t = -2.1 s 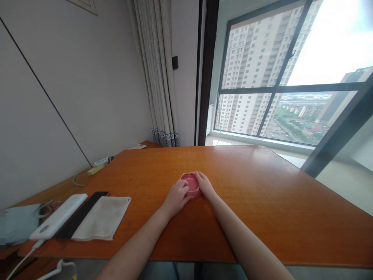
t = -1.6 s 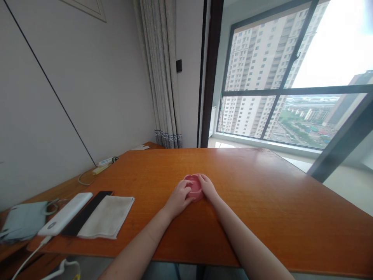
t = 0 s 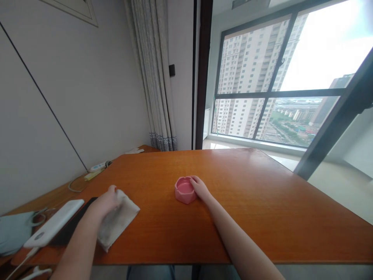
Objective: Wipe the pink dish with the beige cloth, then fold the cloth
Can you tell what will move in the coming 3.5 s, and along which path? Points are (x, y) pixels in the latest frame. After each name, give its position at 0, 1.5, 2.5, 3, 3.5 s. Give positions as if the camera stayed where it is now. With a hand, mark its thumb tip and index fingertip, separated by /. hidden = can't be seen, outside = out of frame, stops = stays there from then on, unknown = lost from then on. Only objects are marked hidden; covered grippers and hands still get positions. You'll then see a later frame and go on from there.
pink faceted dish: (185, 190) (184, 186) (177, 178) stops
beige cloth: (118, 219) (187, 188) (181, 184) stops
left hand: (116, 204)/(116, 192) (180, 182)/(183, 180) (171, 174)/(176, 171) (176, 178)/(172, 172) (170, 175)/(168, 170)
right hand: (190, 179)/(187, 178) (181, 200)/(184, 194) (181, 191)/(179, 190) stops

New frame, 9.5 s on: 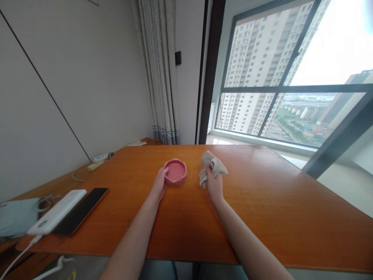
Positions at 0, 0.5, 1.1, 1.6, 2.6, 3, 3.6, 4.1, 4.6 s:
pink faceted dish: (175, 172) (174, 173) (193, 193) (185, 179) (189, 191) (183, 181) (189, 184) (179, 177) (191, 183)
beige cloth: (212, 166) (183, 176) (196, 174) (195, 175) (193, 177) (187, 173) (194, 172) (186, 171) (197, 172)
left hand: (168, 168)/(171, 167) (174, 170)/(173, 167) (184, 176)/(194, 179) (178, 171)/(182, 167) (182, 175)/(191, 177) (178, 172)/(180, 168) (178, 171)/(189, 170) (177, 171)/(178, 164) (180, 173)/(190, 173)
right hand: (206, 166)/(203, 166) (185, 186)/(180, 171) (196, 174)/(191, 170) unknown

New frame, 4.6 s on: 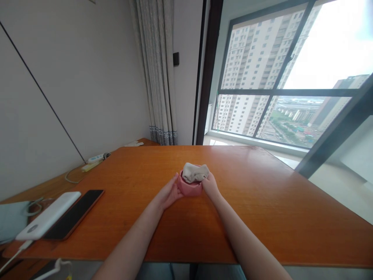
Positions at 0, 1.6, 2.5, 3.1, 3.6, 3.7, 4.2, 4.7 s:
pink faceted dish: (189, 184) (182, 175) (182, 177) (188, 187) (184, 178) (187, 180) (187, 187) (186, 178)
left hand: (178, 174)/(188, 174) (182, 177)/(174, 167) (175, 171)/(179, 168) (181, 176)/(186, 175) (174, 171)/(181, 169) (174, 171)/(184, 170) (180, 175)/(184, 174) (180, 174)/(181, 169)

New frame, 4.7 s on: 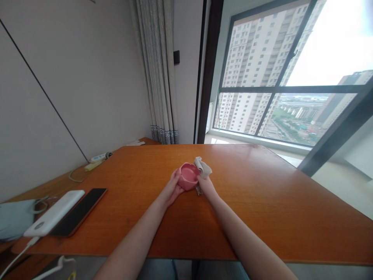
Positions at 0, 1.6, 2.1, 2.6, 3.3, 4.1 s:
pink faceted dish: (188, 177) (188, 184) (188, 176) (184, 176) (188, 176) (183, 175)
beige cloth: (202, 170) (201, 173) (203, 175) (199, 177) (203, 176) (198, 178)
left hand: (181, 173)/(182, 168) (180, 173)/(187, 174) (183, 176)/(183, 173) (174, 169)/(183, 168) (181, 172)/(185, 171) (175, 170)/(184, 169)
right hand: (195, 176)/(195, 167) (198, 173)/(193, 175) (198, 171)/(193, 171) (196, 170)/(191, 172) (199, 168)/(194, 171) (195, 171)/(192, 174)

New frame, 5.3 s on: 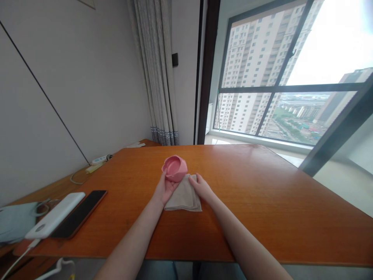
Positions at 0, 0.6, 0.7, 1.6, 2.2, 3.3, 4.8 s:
pink faceted dish: (175, 169) (205, 174) (219, 172) (234, 173) (244, 174) stops
beige cloth: (184, 196) (184, 194) (184, 194) (184, 194) (184, 194) (187, 191) (188, 180)
left hand: (169, 169)/(174, 167) (181, 175)/(184, 173) (183, 178)/(182, 174) (195, 207)/(193, 201) (196, 199)/(193, 201) (192, 188)/(187, 181) (164, 178)/(162, 181)
right hand: (191, 175)/(194, 169) (214, 171)/(211, 171) (227, 168)/(225, 169) unknown

